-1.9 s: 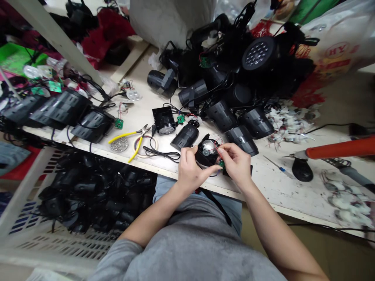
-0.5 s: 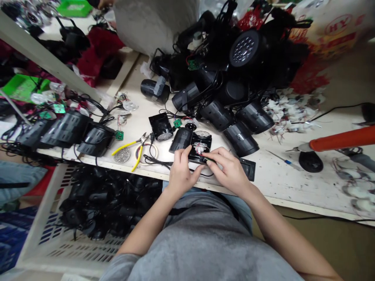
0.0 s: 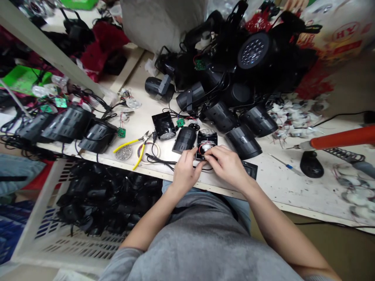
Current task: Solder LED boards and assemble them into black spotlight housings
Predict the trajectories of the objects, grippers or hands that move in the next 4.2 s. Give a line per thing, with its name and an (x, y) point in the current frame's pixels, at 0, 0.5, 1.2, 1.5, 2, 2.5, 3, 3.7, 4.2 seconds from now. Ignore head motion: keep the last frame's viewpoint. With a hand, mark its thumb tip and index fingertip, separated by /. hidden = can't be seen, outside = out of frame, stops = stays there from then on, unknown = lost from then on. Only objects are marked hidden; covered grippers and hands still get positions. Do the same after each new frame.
black spotlight housing with LED board and cord: (206, 146) (211, 144) (213, 142) (213, 145) (207, 150) (202, 152) (203, 152) (205, 154) (207, 152)
left hand: (203, 160)/(199, 149) (203, 159)/(199, 153) (204, 142)/(200, 133) (204, 143)/(203, 139) (199, 151)/(198, 145) (194, 153)/(193, 146) (194, 154)/(192, 145) (202, 163)/(198, 152) (204, 162)/(200, 155)
right hand: (207, 155)/(205, 159) (209, 153)/(207, 156) (212, 151)/(209, 154) (214, 152)/(213, 156) (206, 158)/(204, 162) (204, 161)/(201, 164) (202, 164)/(199, 165) (206, 180)/(202, 177) (220, 164)/(222, 158)

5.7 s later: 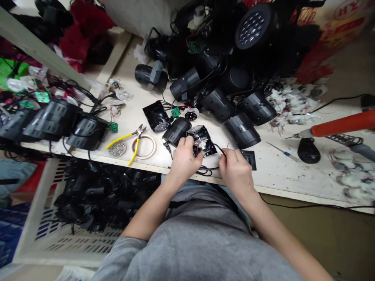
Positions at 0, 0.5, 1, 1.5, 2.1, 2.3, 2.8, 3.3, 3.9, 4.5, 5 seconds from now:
right hand: (222, 156)/(218, 150) (226, 153)/(220, 156) (221, 150)/(220, 153) (219, 148)/(221, 155) (227, 156)/(221, 157) (218, 152)/(215, 152) (217, 155)/(212, 156) (210, 165)/(208, 164) (213, 146)/(210, 147) (211, 145)/(210, 151) (210, 145)/(210, 152)

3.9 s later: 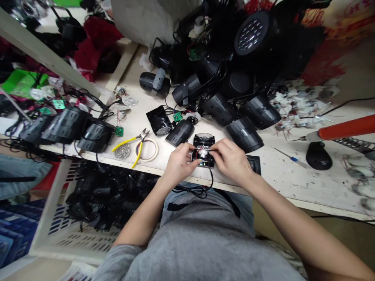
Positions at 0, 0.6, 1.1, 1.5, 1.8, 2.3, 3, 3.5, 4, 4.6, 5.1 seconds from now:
black half-shell housing cover: (180, 132) (180, 132) (180, 132) (180, 132) (183, 134) (181, 125) (226, 115) (218, 126) (205, 146) (208, 150) (208, 150)
left hand: (198, 160)/(195, 151) (199, 160)/(198, 148) (200, 159)/(200, 149) (201, 160)/(198, 145) (185, 146)/(173, 131) (188, 142)/(164, 128) (199, 162)/(181, 145) (209, 169)/(205, 151) (203, 168)/(189, 153) (204, 166)/(196, 144) (203, 166)/(197, 144)
right hand: (214, 150)/(211, 151) (212, 149)/(212, 155) (212, 149)/(211, 155) (212, 149)/(211, 153) (215, 148)/(211, 149) (210, 141)/(212, 122) (215, 144)/(228, 93) (213, 149)/(221, 108) (208, 166)/(202, 131) (208, 170)/(207, 137) (207, 171)/(207, 137)

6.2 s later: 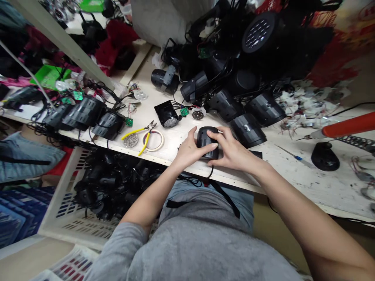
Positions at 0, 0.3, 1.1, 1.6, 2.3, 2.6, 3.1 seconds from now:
black spotlight housing with LED board and cord: (207, 147) (204, 141) (191, 141) (186, 138) (185, 141) (200, 149) (204, 150)
black half-shell housing cover: (208, 142) (204, 136) (192, 137) (186, 134) (186, 138) (201, 148) (205, 148)
left hand: (214, 146)/(195, 128) (210, 136)/(200, 125) (195, 134)/(191, 133) (177, 120)/(183, 123) (191, 143)/(183, 127) (212, 168)/(196, 132) (211, 166)/(200, 139)
right hand: (207, 164)/(206, 132) (207, 153)/(211, 120) (191, 150)/(198, 140) (202, 150)/(205, 144) (201, 155)/(202, 149) (194, 166)/(207, 138) (192, 168)/(205, 150)

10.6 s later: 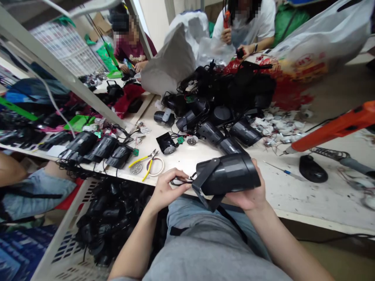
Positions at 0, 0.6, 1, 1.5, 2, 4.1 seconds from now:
black spotlight housing with LED board and cord: (227, 176) (203, 183) (204, 182) (196, 192) (189, 187) (206, 176)
black half-shell housing cover: (227, 172) (203, 180) (204, 179) (195, 190) (190, 184) (206, 173)
left hand: (190, 183)/(187, 178) (195, 205)/(185, 173) (185, 193)/(181, 170) (184, 198)/(181, 177) (183, 190)/(185, 174) (215, 181)/(196, 159)
right hand: (248, 155)/(213, 161) (212, 164)/(202, 175) (217, 167)/(205, 173) (195, 188)/(192, 176) (191, 207)/(194, 172) unknown

